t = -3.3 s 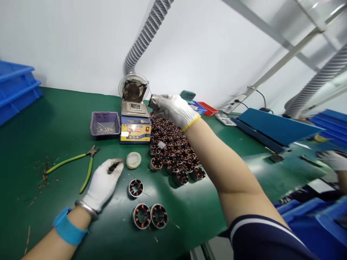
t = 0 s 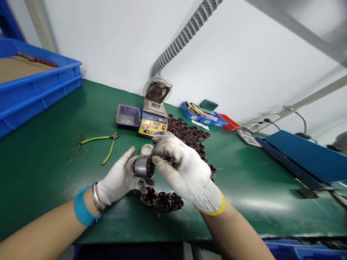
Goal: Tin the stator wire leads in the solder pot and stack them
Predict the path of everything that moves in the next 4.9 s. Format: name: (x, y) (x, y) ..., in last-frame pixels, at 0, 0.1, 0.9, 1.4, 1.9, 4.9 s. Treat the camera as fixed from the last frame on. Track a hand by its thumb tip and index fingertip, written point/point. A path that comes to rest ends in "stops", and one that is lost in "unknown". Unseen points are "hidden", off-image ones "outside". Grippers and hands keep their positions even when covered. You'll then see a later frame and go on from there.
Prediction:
copper-wound metal stator: (143, 168) (143, 167) (150, 166) (156, 170) (162, 160) hidden
left hand: (138, 145)/(145, 158) (145, 152)/(152, 161) (147, 181)/(148, 152) (137, 169)/(131, 175) (130, 151)/(132, 156) (140, 149)/(136, 147)
right hand: (156, 158)/(153, 163) (159, 156)/(156, 160) (141, 176)/(141, 154) (161, 177)/(157, 157) (160, 167)/(161, 151) unknown

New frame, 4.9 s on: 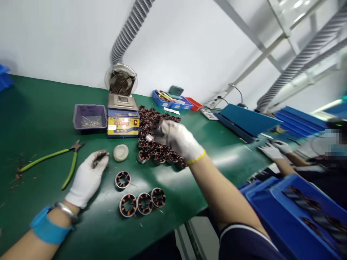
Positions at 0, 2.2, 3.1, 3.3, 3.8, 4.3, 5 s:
copper-wound metal stator: hidden hidden (124, 195) (128, 200) (135, 199) (133, 204) (136, 183)
left hand: (109, 156)/(106, 153) (89, 166)/(91, 184) (132, 203)/(120, 176) (119, 193)/(114, 201) (114, 185)/(108, 198) (92, 174)/(92, 184) (114, 185)/(108, 194)

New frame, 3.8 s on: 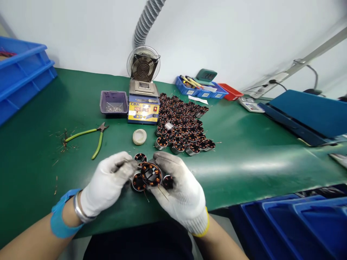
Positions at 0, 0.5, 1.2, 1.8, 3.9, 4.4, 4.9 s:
copper-wound metal stator: (151, 175) (149, 178) (153, 163) (157, 141) hidden (144, 80) (191, 121)
left hand: (133, 158)/(127, 169) (115, 145)/(115, 154) (133, 158)/(127, 165) (115, 136)/(115, 141) (128, 137)/(128, 139) stops
right hand: (156, 177)/(151, 161) (151, 179)/(150, 163) (157, 172)/(154, 152) (157, 150)/(155, 136) unknown

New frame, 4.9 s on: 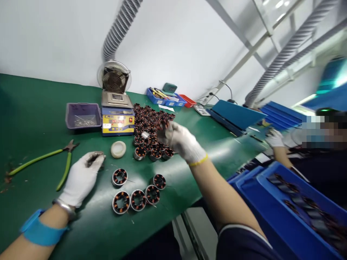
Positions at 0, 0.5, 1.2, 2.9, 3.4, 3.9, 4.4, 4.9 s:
copper-wound metal stator: (164, 131) (141, 176) stops
copper-wound metal stator: hidden (171, 155) (170, 159) (100, 174) (103, 177) (112, 193) (122, 176) (131, 145)
left hand: (105, 156)/(103, 156) (100, 162)/(99, 160) (107, 164)/(104, 163) (74, 162)/(71, 175) (92, 167)/(107, 167) (97, 167)/(112, 184) (117, 182)/(109, 187) (99, 158)/(98, 161)
right hand: (162, 132)/(162, 127) (161, 203)/(159, 170) (163, 161)/(169, 157) (108, 157)/(108, 165) (132, 141)/(130, 149) (115, 201)/(100, 173) (128, 177)/(118, 157) (132, 153)/(130, 137)

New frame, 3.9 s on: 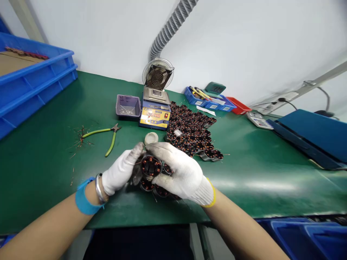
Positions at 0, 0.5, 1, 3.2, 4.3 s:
copper-wound metal stator: (150, 166) (159, 156) (166, 136) hidden (168, 75)
left hand: (141, 143)/(147, 162) (154, 160)/(146, 163) (139, 139)/(136, 142) (143, 139)/(142, 140) (144, 140)/(142, 140)
right hand: (151, 174)/(144, 147) (162, 160)/(157, 141) (165, 143)/(165, 129) unknown

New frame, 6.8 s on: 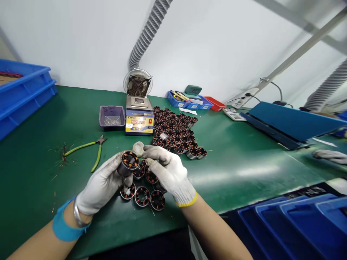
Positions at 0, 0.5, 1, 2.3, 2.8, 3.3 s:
copper-wound metal stator: (128, 163) (126, 172) (127, 171) (141, 173) (140, 176) (151, 146)
right hand: (146, 161)/(142, 160) (136, 161)/(131, 162) (132, 161)/(128, 163) (152, 175)/(138, 161) (150, 177)/(140, 165) (151, 154)/(147, 143)

